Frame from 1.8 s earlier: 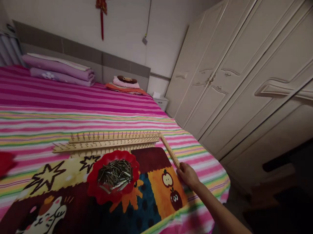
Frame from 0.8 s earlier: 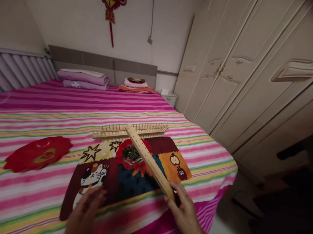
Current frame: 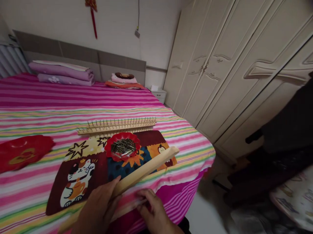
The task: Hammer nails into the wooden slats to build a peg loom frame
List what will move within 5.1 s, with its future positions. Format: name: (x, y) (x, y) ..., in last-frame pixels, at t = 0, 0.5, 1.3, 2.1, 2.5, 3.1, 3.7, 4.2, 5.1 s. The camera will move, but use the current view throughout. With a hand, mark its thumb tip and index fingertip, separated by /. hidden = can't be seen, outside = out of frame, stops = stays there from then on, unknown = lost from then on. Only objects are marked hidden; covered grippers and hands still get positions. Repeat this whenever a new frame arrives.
wooden slat with drilled holes: (125, 185) (116, 176) (116, 175) (119, 177) (119, 176) (115, 178) (114, 178) (119, 172) (119, 172)
claw hammer: hidden hidden outside (182, 206) (178, 197) (193, 215) (174, 187) (174, 189) (175, 189)
left hand: (117, 197)/(120, 180) (117, 173)/(119, 175) (112, 179)/(112, 171) (112, 177)/(112, 170) (111, 177)/(112, 170) (105, 181)/(108, 175) (105, 187)/(107, 179) (115, 154)/(117, 154) (120, 153)/(120, 155)
right hand: (141, 208)/(135, 197) (157, 218)/(149, 213) outside (179, 213)/(178, 205) (175, 201)/(175, 193) (192, 226)/(195, 230) (170, 189)/(168, 191) (170, 193)/(168, 195) (171, 191)/(169, 194)

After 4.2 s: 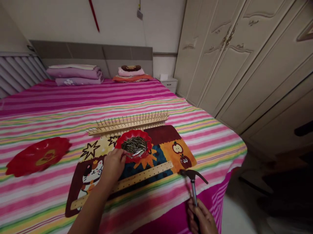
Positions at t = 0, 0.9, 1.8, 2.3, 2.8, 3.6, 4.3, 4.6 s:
claw hammer: (194, 196) (196, 196) (196, 199) (196, 200) (198, 184) (191, 182) (194, 188) (194, 188)
left hand: (124, 155)/(127, 155) (129, 154)/(130, 156) (168, 160)/(166, 159) (169, 158)/(168, 159) (168, 160)/(170, 161) (168, 162)/(170, 161) (127, 154)/(129, 155) (128, 153)/(129, 155)
right hand: (190, 201)/(187, 202) (190, 199)/(188, 201) (189, 199)/(188, 201) (189, 199)/(189, 201) (197, 186)/(192, 176) (191, 182)/(191, 170) (194, 188)/(194, 178) (194, 187)/(193, 178)

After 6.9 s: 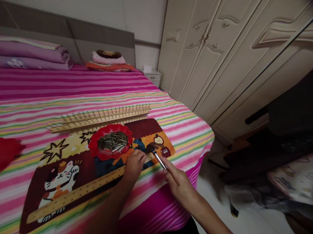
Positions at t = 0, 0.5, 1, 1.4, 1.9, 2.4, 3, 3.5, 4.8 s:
claw hammer: (164, 168) (173, 173) (172, 173) (173, 174) (174, 176) (174, 176) (173, 174) (161, 170) (174, 174)
metal nail: hidden hidden hidden hidden (135, 156) (141, 155) (144, 157) (143, 157) hidden
left hand: (146, 155)/(147, 159) (139, 157)/(141, 155) (102, 149)/(104, 152) (95, 147)/(95, 148) (134, 159)/(136, 156) (140, 156)/(142, 157) (143, 157)/(145, 159) (142, 157)/(143, 161) (109, 141)/(112, 140)
right hand: (166, 172)/(160, 156) (172, 173)/(173, 163) (173, 173)/(173, 165) (173, 172)/(173, 164) (173, 172)/(173, 165) (174, 171)/(173, 165) (171, 173)/(171, 162) (163, 175)/(159, 161) (173, 170)/(174, 163)

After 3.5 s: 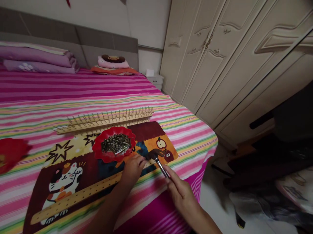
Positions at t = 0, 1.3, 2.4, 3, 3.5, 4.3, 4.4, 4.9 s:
claw hammer: (165, 174) (178, 179) (177, 177) stops
left hand: (145, 160)/(146, 164) (113, 143)/(116, 143) (124, 152)/(123, 152) (120, 156)/(117, 158) (120, 150)/(115, 155) (116, 157)/(117, 156) (117, 156)/(118, 155) (117, 154)/(117, 157)
right hand: (167, 180)/(163, 164) (177, 174)/(177, 167) stops

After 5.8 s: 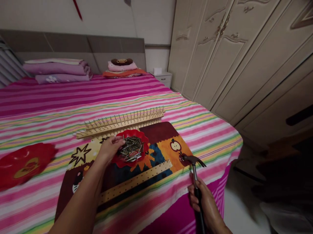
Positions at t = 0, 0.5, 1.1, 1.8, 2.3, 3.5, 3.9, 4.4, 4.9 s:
left hand: (126, 143)/(123, 140) (130, 161)/(131, 162) (133, 156)/(135, 157) (133, 147)/(129, 150) (126, 163)/(129, 163) (126, 144)/(125, 142) (127, 157)/(128, 159) (127, 156)/(128, 159) (144, 160)/(142, 157)

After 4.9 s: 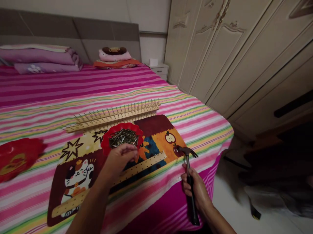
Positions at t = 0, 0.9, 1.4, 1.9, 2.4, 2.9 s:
claw hammer: (189, 174) (189, 176) (170, 170) (189, 174) (189, 177) (188, 177)
metal nail: (137, 151) (150, 157) (150, 157) hidden hidden hidden
left hand: (138, 152)/(136, 150) (150, 159)/(151, 159) (149, 159)/(151, 161) (144, 155)/(145, 153) (134, 140)/(135, 143) (131, 143)/(129, 144)
right hand: (187, 168)/(184, 165) (187, 173)/(183, 168) (174, 181)/(167, 162) (189, 175)/(188, 164) (189, 176)/(188, 169) (188, 176)/(188, 167)

